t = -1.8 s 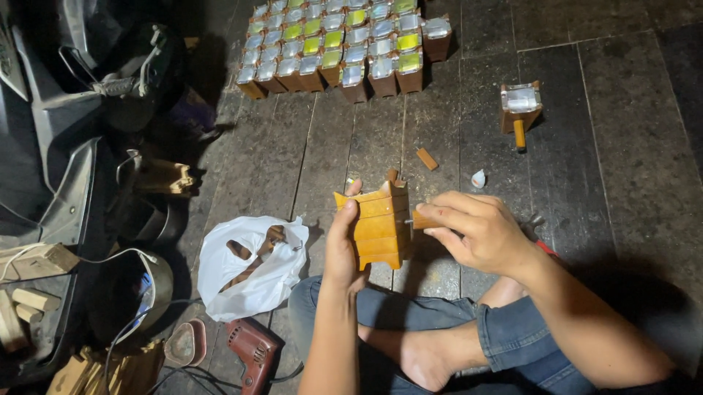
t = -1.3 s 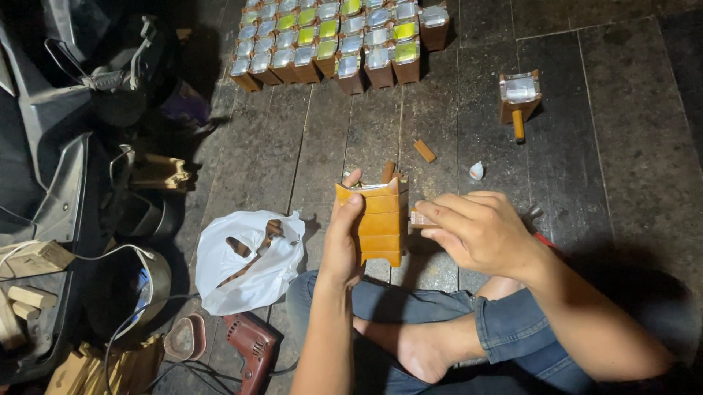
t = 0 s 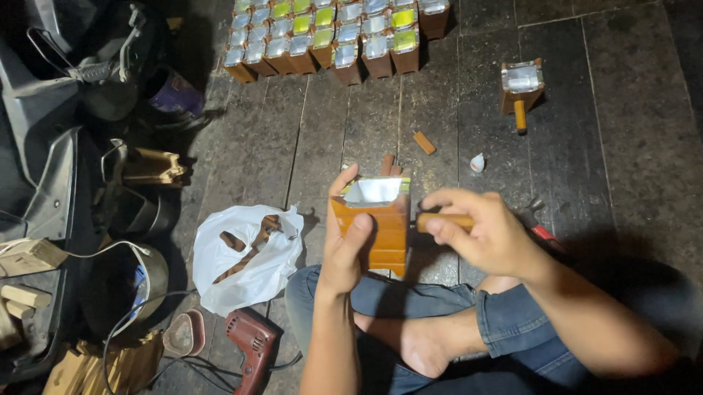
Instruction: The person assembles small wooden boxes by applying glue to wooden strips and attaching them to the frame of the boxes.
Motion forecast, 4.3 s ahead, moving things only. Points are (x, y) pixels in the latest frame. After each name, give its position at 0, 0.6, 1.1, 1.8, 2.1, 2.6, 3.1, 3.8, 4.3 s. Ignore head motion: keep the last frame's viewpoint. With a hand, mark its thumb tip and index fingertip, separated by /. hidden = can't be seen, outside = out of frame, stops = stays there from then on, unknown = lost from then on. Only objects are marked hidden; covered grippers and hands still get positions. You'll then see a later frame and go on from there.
brown wooden handle with screw: (444, 223) (434, 226) (415, 219) (421, 209) (417, 216) (427, 223) (444, 241) (432, 239) (432, 245)
left hand: (372, 218)/(361, 166) (369, 240)/(339, 182) (343, 204)/(348, 186) (365, 205)/(347, 174) (344, 196)/(347, 177) (375, 215)/(356, 170) (388, 234)/(377, 179) (386, 237)/(371, 196) (390, 234)/(377, 191)
right hand: (434, 224)/(420, 206) (418, 235)/(412, 216) (410, 226)/(406, 210) (409, 218)/(410, 210) (408, 245)/(401, 207) (410, 222)/(406, 224) (424, 234)/(427, 240) (414, 227)/(406, 231) (415, 237)/(414, 237)

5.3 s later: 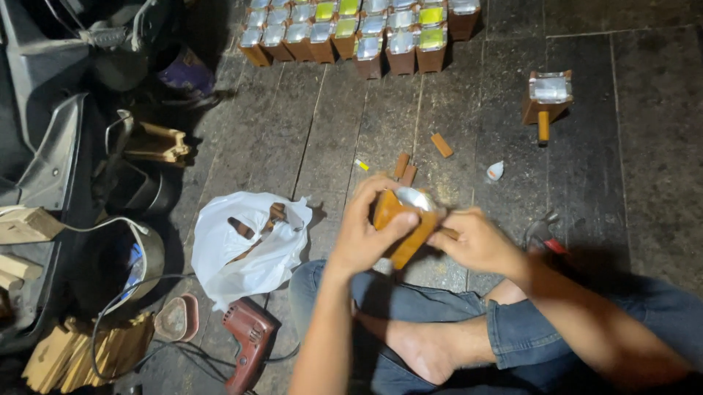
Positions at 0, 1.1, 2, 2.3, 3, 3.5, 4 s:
orange wooden box with green-edged metal lining: (404, 225) (400, 222) (430, 242) (419, 243) (408, 220) (412, 229) (407, 226)
left hand: (417, 217)/(401, 186) (390, 190)/(385, 187) (443, 257)/(435, 211) (428, 249)/(434, 205) (395, 185)/(387, 180) (416, 207)/(409, 179) (395, 191)/(389, 179)
right hand: (429, 238)/(444, 245) (430, 238)/(432, 223) (407, 254)/(405, 236) (409, 280)/(435, 283) (439, 234)/(438, 224) (404, 259)/(411, 255) (413, 259)/(431, 228)

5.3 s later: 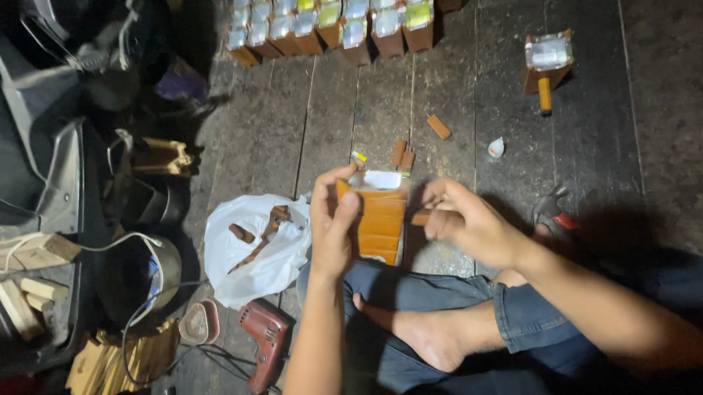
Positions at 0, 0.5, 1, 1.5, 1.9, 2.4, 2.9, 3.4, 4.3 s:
orange wooden box with green-edged metal lining: (377, 217) (384, 222) (376, 227) (384, 222) (391, 228) (389, 228) (390, 231) (385, 231) (398, 246)
brown wooden handle with screw: (431, 218) (446, 223) (431, 230) (438, 230) (447, 228) (454, 232) (458, 232) (462, 228) (468, 251)
left hand: (352, 190)/(348, 170) (364, 207)/(356, 184) (350, 214)/(350, 188) (359, 238)/(353, 198) (368, 267)/(351, 213) (357, 266)/(347, 218) (367, 276)/(354, 224) (357, 270)/(341, 221) (372, 296)/(359, 239)
right hand: (436, 225)/(423, 199) (438, 225)/(429, 193) (422, 238)/(429, 228) (439, 216)/(426, 211) (449, 218)/(435, 207) (448, 248)/(450, 218) (444, 241)/(453, 236) (445, 231)/(443, 230) (457, 265)/(454, 237)

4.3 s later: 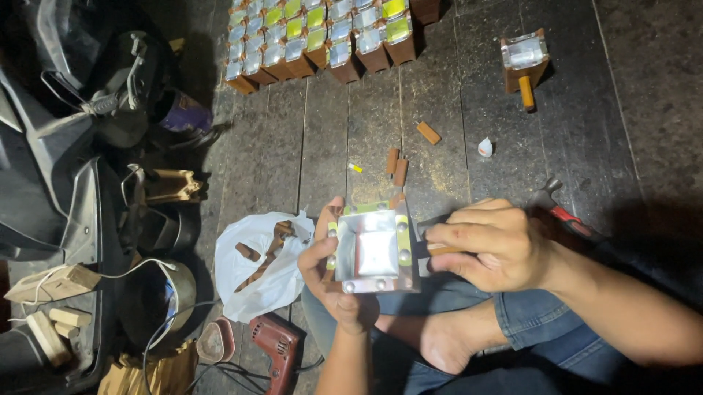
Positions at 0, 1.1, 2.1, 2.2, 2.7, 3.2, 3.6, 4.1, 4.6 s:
orange wooden box with green-edged metal lining: (373, 248) (610, 19) (593, 52) stops
brown wooden handle with screw: (442, 248) (625, 55) (602, 85) stops
orange wooden handle with screw: (428, 133) (428, 133) (428, 133) (428, 133) (428, 127) (443, 162) (420, 179) (400, 184) (394, 184)
left hand: (347, 296)/(336, 245) (389, 223)/(387, 211) (370, 213)/(383, 216) (368, 213)/(377, 216) (349, 209)/(361, 209) (399, 192)/(393, 181) (396, 183)/(394, 165) (383, 187)/(387, 181) (375, 186)/(379, 185)
right hand: (432, 262)/(428, 236) (616, 53)/(619, 48) (614, 69)/(620, 68) (562, 77)/(563, 73) (424, 138)/(431, 119) (445, 178)/(441, 154) (421, 193)/(416, 170) (411, 194)/(408, 181) (404, 194)/(400, 183)

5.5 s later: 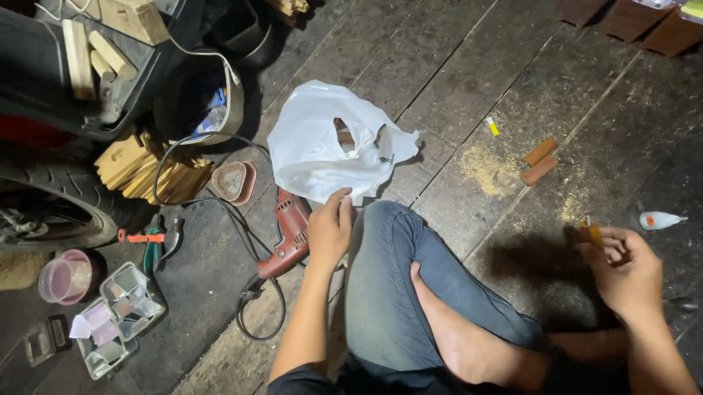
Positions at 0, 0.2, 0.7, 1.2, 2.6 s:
orange wooden handle with screw: (593, 235) (587, 236) (570, 234) (568, 238) outside
reddish wooden box with silver metal lining: (580, 9) (580, 9) (580, 9) (580, 9) (599, 222)
left hand: (346, 200)/(352, 191) (349, 187)/(350, 179) (421, 209)/(430, 187) (600, 41)/outside (581, 184)/(587, 147)
right hand: (586, 245)/(596, 234) (578, 246)/(585, 234) (561, 231)/(570, 238) (563, 249)/(566, 241) outside

